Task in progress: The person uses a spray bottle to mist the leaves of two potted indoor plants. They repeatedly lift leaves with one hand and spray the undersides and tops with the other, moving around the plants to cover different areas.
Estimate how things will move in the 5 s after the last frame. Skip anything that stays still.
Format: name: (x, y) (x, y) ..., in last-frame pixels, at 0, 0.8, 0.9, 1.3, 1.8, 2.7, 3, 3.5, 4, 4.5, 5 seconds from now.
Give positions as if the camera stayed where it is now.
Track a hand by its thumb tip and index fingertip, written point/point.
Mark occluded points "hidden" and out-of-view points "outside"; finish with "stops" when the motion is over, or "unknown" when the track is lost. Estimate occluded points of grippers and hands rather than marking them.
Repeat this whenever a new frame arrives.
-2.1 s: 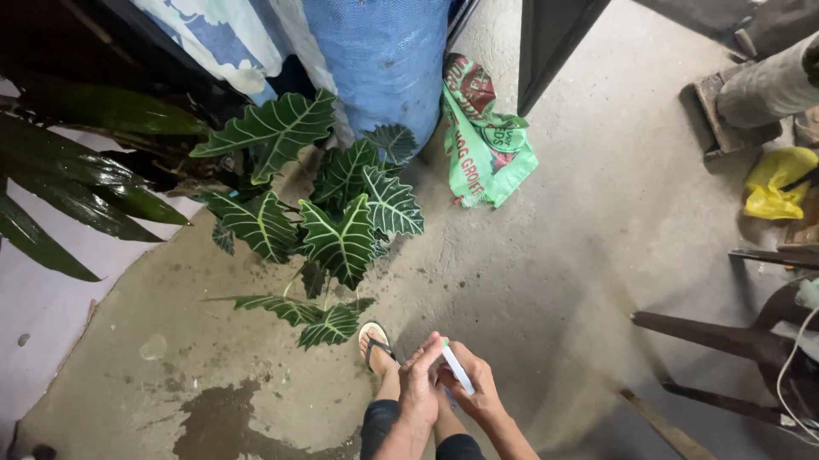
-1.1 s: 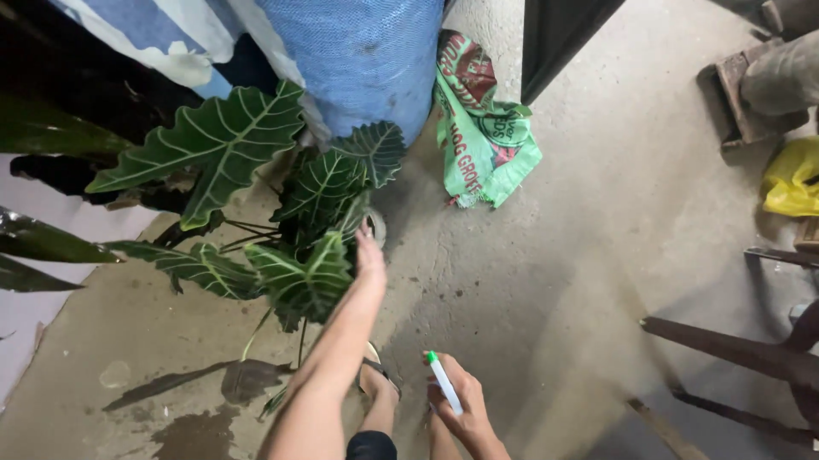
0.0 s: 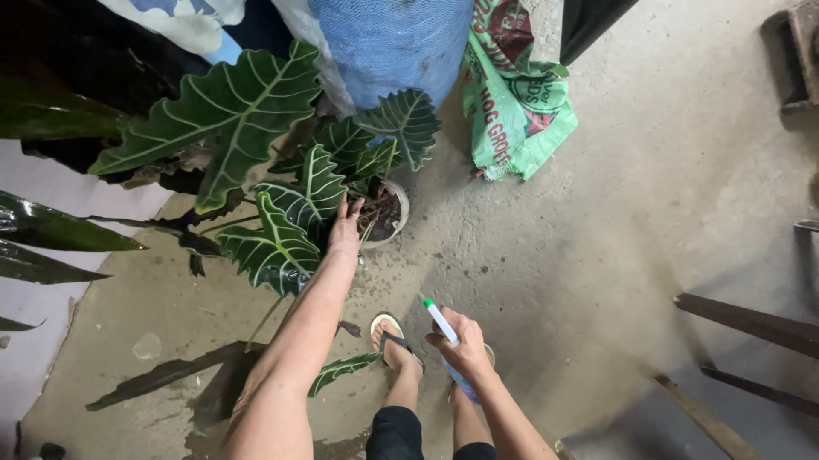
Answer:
clear spray bottle with green and white trigger: (453, 348) (437, 341) (440, 337) (446, 337) (461, 364) (403, 339) (391, 344) (388, 336) (392, 333) (400, 334) (401, 346)
potted alocasia plant with white-veined leaves: (292, 194) (292, 189) (293, 187) (299, 186) (300, 182) (297, 184) (286, 179) (294, 184) (301, 183) (287, 175) (284, 172)
left hand: (356, 242)/(359, 226) (360, 240)/(361, 223) (358, 240)/(358, 228) (360, 239)/(375, 224) (381, 267)/(376, 221) (361, 229)/(383, 211) (361, 225)/(381, 211) (371, 232)/(362, 228) (364, 230)/(372, 221) (349, 255)/(373, 216) (344, 243)/(374, 214)
right hand: (431, 339)/(440, 334) (419, 341)/(424, 332) (417, 335)/(429, 329) (426, 337)/(431, 322) (444, 359)/(448, 341) (390, 331)/(398, 329) (379, 334)/(383, 317) (377, 327)/(378, 309) (371, 324)/(384, 312) (373, 323)/(389, 317) (369, 331)/(388, 324)

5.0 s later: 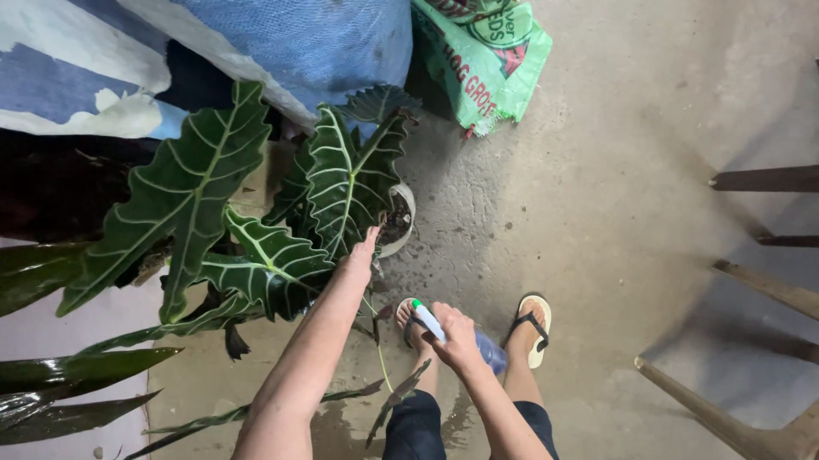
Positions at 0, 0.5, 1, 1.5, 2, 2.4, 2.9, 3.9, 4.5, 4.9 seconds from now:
clear spray bottle with green and white trigger: (454, 337) (458, 337) (449, 313) (455, 316) (454, 322) (466, 330) (472, 336) (489, 325) (521, 315) (473, 318)
potted alocasia plant with white-veined leaves: (279, 221) (278, 217) (274, 219) (278, 216) (276, 216) (275, 216) (273, 216) (295, 206) (277, 206) (273, 207)
left hand: (362, 260)/(378, 223) (363, 239)/(380, 210) (363, 266)/(379, 215) (365, 270)/(373, 230) (362, 271)/(373, 227) (360, 270)/(377, 222) (359, 268)/(377, 220) (375, 259)/(385, 228) (372, 265)/(380, 201) (366, 265)/(376, 204)
right hand: (418, 336)/(433, 322) (421, 334)/(437, 323) (424, 311)/(437, 302) (426, 308)/(441, 305) (427, 314)/(441, 310) (433, 324)/(440, 315) (434, 326)/(440, 319) (472, 317)/(479, 291) (485, 330)/(496, 308) (450, 316)/(453, 295)

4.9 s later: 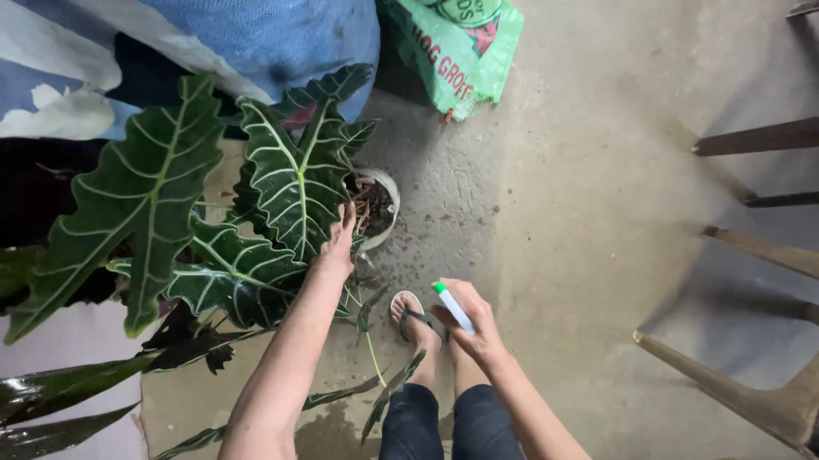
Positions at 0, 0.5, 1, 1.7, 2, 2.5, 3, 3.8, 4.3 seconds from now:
clear spray bottle with green and white trigger: (456, 310) (436, 310) (440, 305) (439, 301) (451, 305) (450, 305) (446, 304) (440, 293) (449, 291)
potted alocasia plant with white-veined leaves: (246, 215) (238, 217) (231, 225) (226, 223) (224, 216) (224, 215) (223, 220) (229, 218) (249, 224)
left hand: (348, 266)/(352, 203) (346, 270)/(346, 207) (342, 268)/(340, 208) (336, 268)/(337, 207) (329, 264)/(335, 207) (326, 263)/(334, 209) (328, 262)/(336, 208) (336, 264)/(340, 209) (366, 262)/(367, 211)
right hand: (432, 311)/(434, 289) (413, 311)/(421, 300) (411, 309)/(423, 300) (408, 309)/(426, 300) (412, 311)/(429, 304) (412, 313)/(426, 305) (408, 316)/(422, 306) (413, 295)/(427, 284) (425, 297)/(431, 284)

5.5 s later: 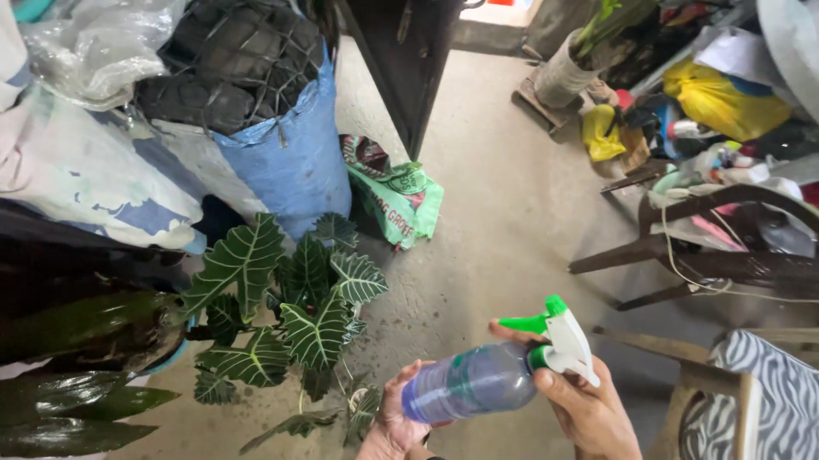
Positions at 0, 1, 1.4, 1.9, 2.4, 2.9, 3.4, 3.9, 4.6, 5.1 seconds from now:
clear spray bottle with green and white trigger: (484, 379) (499, 411) outside outside outside outside outside outside outside (499, 426)
left hand: (419, 363)/(437, 368) (399, 400)/(417, 393) (424, 459)/(442, 407) outside (439, 456)/(481, 424) (443, 447)/(479, 425) (447, 410)/(474, 415) (443, 441)/(478, 429) (469, 409)/(488, 419) (446, 385)/(465, 395)
right hand: (535, 376)/(509, 339) (559, 401)/(537, 373) outside outside outside outside outside outside outside (494, 433)/(493, 392)

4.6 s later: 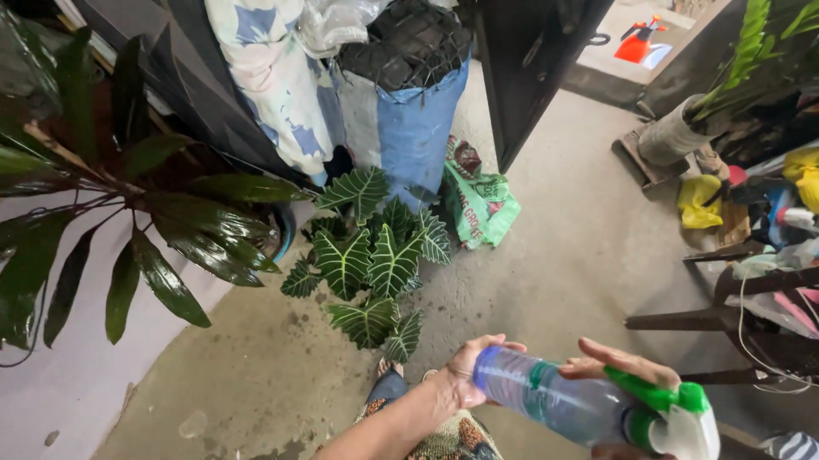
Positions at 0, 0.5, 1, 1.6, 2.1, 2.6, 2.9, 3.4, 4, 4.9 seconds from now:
clear spray bottle with green and white trigger: (576, 404) (525, 366) (491, 351) (462, 328) (448, 328) (451, 326) (450, 326) (451, 334) (453, 348) (450, 339)
potted alocasia plant with white-veined leaves: (369, 254) (369, 254) (369, 254) (366, 233) (359, 238) (361, 235) (362, 235) (364, 230) (370, 232) (356, 240)
left hand: (507, 339)/(520, 352) (481, 334)/(494, 350) (452, 289)/(462, 275) (413, 260)/(420, 237) (383, 237)/(376, 236) (386, 241)/(382, 244) (389, 244)/(389, 245) (394, 241)/(397, 236) (397, 242)/(398, 239) (351, 243)/(351, 251)
right hand: (609, 450)/(613, 354) (532, 345)/(541, 316) (485, 355)/(481, 316) (456, 327)/(450, 300) (429, 319)/(437, 318) (431, 318)/(440, 319) (434, 318)/(434, 303) (435, 326)/(435, 311) (442, 347)/(441, 333) (435, 335)/(437, 325)

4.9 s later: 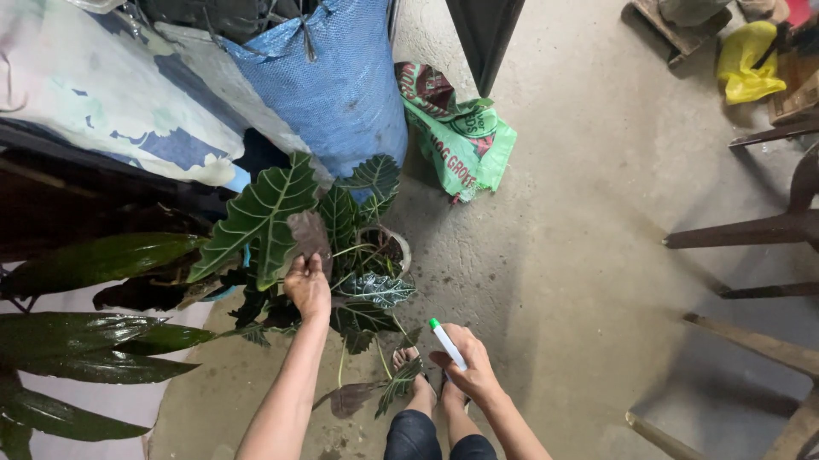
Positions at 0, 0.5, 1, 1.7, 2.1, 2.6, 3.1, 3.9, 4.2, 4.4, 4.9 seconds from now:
clear spray bottle with green and white trigger: (453, 356) (448, 360) (467, 368) (450, 374) (430, 379) (387, 373) (367, 369) (361, 377) (370, 386) (373, 392) (352, 401)
potted alocasia plant with white-veined leaves: (314, 256) (315, 255) (315, 252) (315, 240) (314, 246) (336, 248) (334, 253) (331, 257) (329, 258) (336, 258) (341, 256)
left hand: (314, 255)/(317, 264) (322, 258)/(319, 258) (339, 259)/(339, 258) (370, 263)/(374, 256) (337, 213)/(316, 187) (292, 231)/(289, 201) (288, 223)/(301, 218) (292, 249)/(274, 255) (275, 259)/(281, 258) (287, 259)/(294, 257) (300, 247)/(293, 252)
right hand: (433, 356)/(435, 340) (428, 359)/(430, 342) (450, 366)/(461, 364) (426, 371)/(429, 363) (409, 373)/(402, 344) (366, 369)/(367, 346) (352, 359)/(352, 353) (346, 367)/(344, 348) (362, 371)/(359, 360) (366, 380)/(359, 359) (331, 395)/(335, 376)

